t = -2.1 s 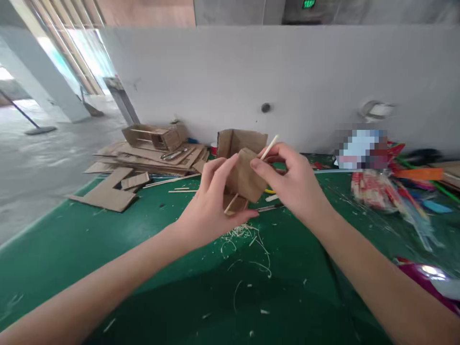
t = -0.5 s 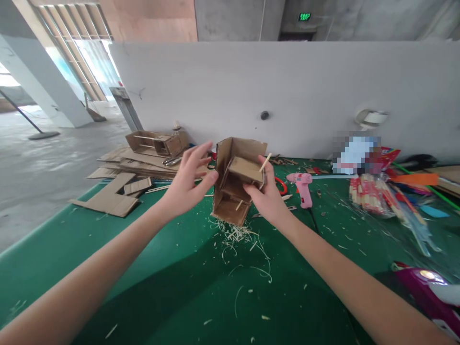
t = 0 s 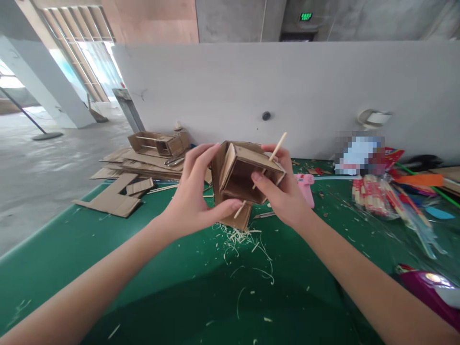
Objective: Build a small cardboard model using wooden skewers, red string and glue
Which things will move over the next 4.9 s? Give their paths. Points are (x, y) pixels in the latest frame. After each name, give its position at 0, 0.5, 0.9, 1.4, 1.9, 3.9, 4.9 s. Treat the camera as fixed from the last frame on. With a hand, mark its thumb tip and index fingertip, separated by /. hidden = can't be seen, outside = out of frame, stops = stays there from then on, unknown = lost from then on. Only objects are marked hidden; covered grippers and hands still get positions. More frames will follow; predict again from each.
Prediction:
small open cardboard box with black print: (249, 174) (241, 188) (250, 204) (231, 196) (237, 217) (241, 213) (242, 213)
long wooden skewer: (260, 176) (314, 141) (373, 135) (340, 125) (360, 131) (284, 175) (285, 175)
left hand: (235, 201)/(227, 150) (237, 215)/(237, 148) (229, 203)/(237, 149) (214, 189)/(228, 151) (220, 201)/(246, 172) (205, 178)/(238, 187) (204, 183)/(238, 187)
right hand: (252, 178)/(259, 149) (325, 129)/(300, 146) (454, 61)/(415, 103) (282, 161)/(275, 175) (281, 151)/(274, 160) (261, 186)/(266, 187) (268, 177)/(269, 185)

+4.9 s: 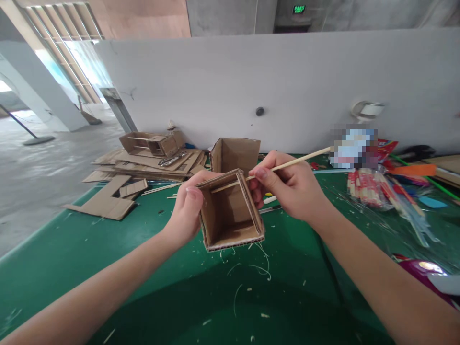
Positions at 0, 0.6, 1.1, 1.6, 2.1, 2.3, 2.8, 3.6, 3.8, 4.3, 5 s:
small open cardboard box with black print: (231, 211) (240, 216) (254, 220) (252, 218) (262, 217) (265, 217) (263, 213) (272, 246) (265, 236) (260, 236) (274, 251)
long wooden skewer: (273, 170) (278, 171) (273, 173) (267, 174) (261, 181) (252, 188) (247, 194) (295, 281) (273, 259) (260, 264) (265, 284)
three-sided cardboard corner piece: (234, 158) (234, 158) (234, 158) (234, 158) (234, 158) (234, 158) (234, 158) (234, 158) (234, 158) (234, 174) (207, 178)
left hand: (187, 182)/(227, 185) (204, 196)/(232, 193) (234, 214)/(239, 186) (247, 232)/(248, 181) (246, 230)/(243, 177) (251, 240)/(247, 180) (255, 238)/(247, 196) (263, 265)/(289, 264) (255, 252)/(270, 234) (247, 260)/(258, 239) (252, 263)/(262, 252)
right hand: (255, 172)/(258, 181) (249, 181)/(255, 188) (251, 181)/(259, 185) (248, 189)/(253, 190) (259, 182)/(260, 186) (249, 195)/(254, 199) (273, 168)/(252, 173) (280, 169)/(283, 182) (270, 196)/(279, 203) (240, 195)/(237, 179) (226, 198)/(223, 192)

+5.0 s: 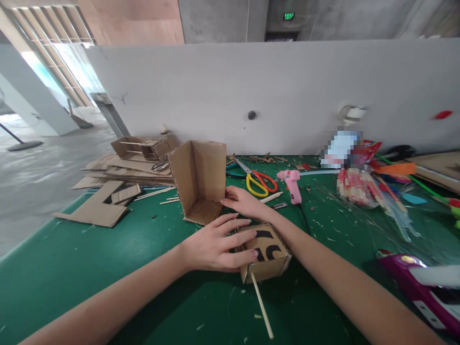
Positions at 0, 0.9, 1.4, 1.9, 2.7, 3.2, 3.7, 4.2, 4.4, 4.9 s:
small open cardboard box with black print: (264, 252) (249, 225) (249, 225) (249, 225) (243, 210) (213, 176) (214, 179) (214, 178) (214, 180) (216, 187)
long wooden skewer: (255, 285) (249, 240) (249, 240) (249, 240) (243, 230) (198, 172) (203, 173) (204, 173) (202, 172) (202, 180)
three-sided cardboard corner piece: (199, 182) (191, 163) stops
metal hole punch pliers: (162, 165) (164, 167) (173, 156) (195, 127) (274, 181) (264, 190) (263, 191) (258, 195) (256, 197) (246, 196)
left hand: (244, 265)/(253, 253) (172, 168)/(167, 168) unknown
right hand: (219, 201)/(217, 195) (248, 182)/(240, 186) (243, 185)/(237, 188) (230, 170)/(218, 163) (276, 160)/(269, 190) (264, 166)/(261, 208) (262, 167)/(258, 206) (255, 174)/(254, 208) (250, 178)/(251, 208) (244, 187)/(241, 204)

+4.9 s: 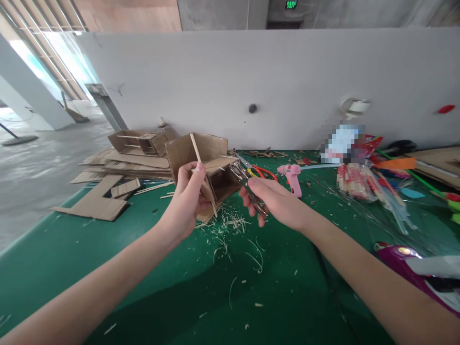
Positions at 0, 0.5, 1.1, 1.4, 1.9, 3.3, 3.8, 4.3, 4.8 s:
long wooden skewer: (203, 172) (201, 177) (196, 178) (193, 177) (195, 178) hidden (213, 186) (213, 186) (225, 176)
metal hole punch pliers: (249, 188) (238, 185) (234, 189) (232, 189) (232, 191) (240, 190) (237, 192) (236, 194) (250, 193)
left hand: (203, 162)/(204, 167) (214, 174)/(203, 166) (215, 173)/(204, 168) (215, 174)/(206, 165) (218, 180)/(197, 159) unknown
right hand: (246, 179)/(243, 197) (240, 186)/(240, 205) (234, 190)/(238, 210) (234, 190)/(233, 210) (232, 191)/(236, 213) (239, 179)/(251, 216) (239, 184)/(251, 215) (238, 186)/(249, 220) (252, 168)/(242, 200)

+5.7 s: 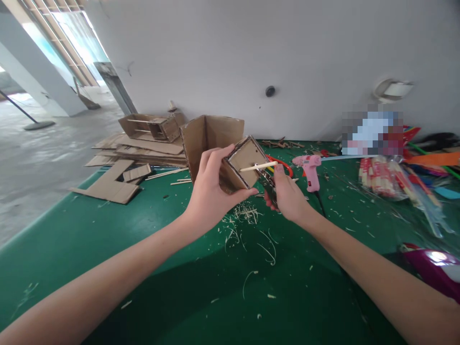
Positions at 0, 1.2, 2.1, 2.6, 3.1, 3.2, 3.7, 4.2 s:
small open cardboard box with black print: (243, 165) (243, 161) (245, 153) (251, 175) (254, 174) (242, 155) (234, 147) (227, 145)
long wooden skewer: (249, 169) (245, 166) (224, 162) (231, 189) (232, 169) (224, 147) (222, 157) (213, 156)
metal hole punch pliers: (268, 185) (266, 183) (281, 171) (278, 168) (275, 165) (288, 152) (268, 168) (268, 169)
left hand: (252, 190)/(238, 149) (251, 189)/(234, 145) (249, 187)/(230, 137) (227, 147)/(245, 160) (241, 161)/(236, 159) (244, 172)/(226, 144) (238, 177)/(216, 142) (235, 175)/(213, 137)
right hand: (275, 161)/(266, 196) (263, 176)/(265, 200) (282, 160)/(271, 176) unknown

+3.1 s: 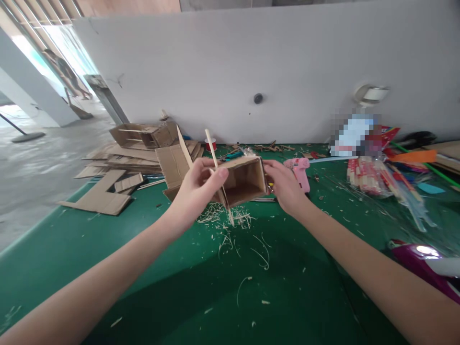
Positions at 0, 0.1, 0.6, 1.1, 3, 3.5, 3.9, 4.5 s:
small open cardboard box with black print: (240, 181) (228, 163) (220, 156) (213, 154) (230, 180) (234, 198) (238, 200) (243, 215)
long wooden skewer: (219, 177) (210, 156) (209, 165) (200, 165) (213, 171) (220, 177) (225, 175) (229, 202)
metal hole punch pliers: (263, 171) (273, 158) (255, 174) (256, 174) hidden hidden hidden (247, 180)
short wooden skewer: hidden hidden hidden hidden hidden (252, 157) (253, 159) (255, 170)
left hand: (225, 169)/(223, 166) (230, 180)/(212, 153) (226, 184)/(202, 151) (223, 182)/(198, 147) (224, 190)/(221, 169) (225, 194)/(230, 179) (243, 198)/(235, 180) (252, 195)/(245, 191)
right hand: (268, 162)/(262, 161) (281, 154)/(273, 154) (266, 169)/(260, 182) (261, 171)/(256, 179) (229, 164)/(229, 164) (246, 169)/(250, 124) (246, 161)/(247, 133) (252, 155)/(253, 151)

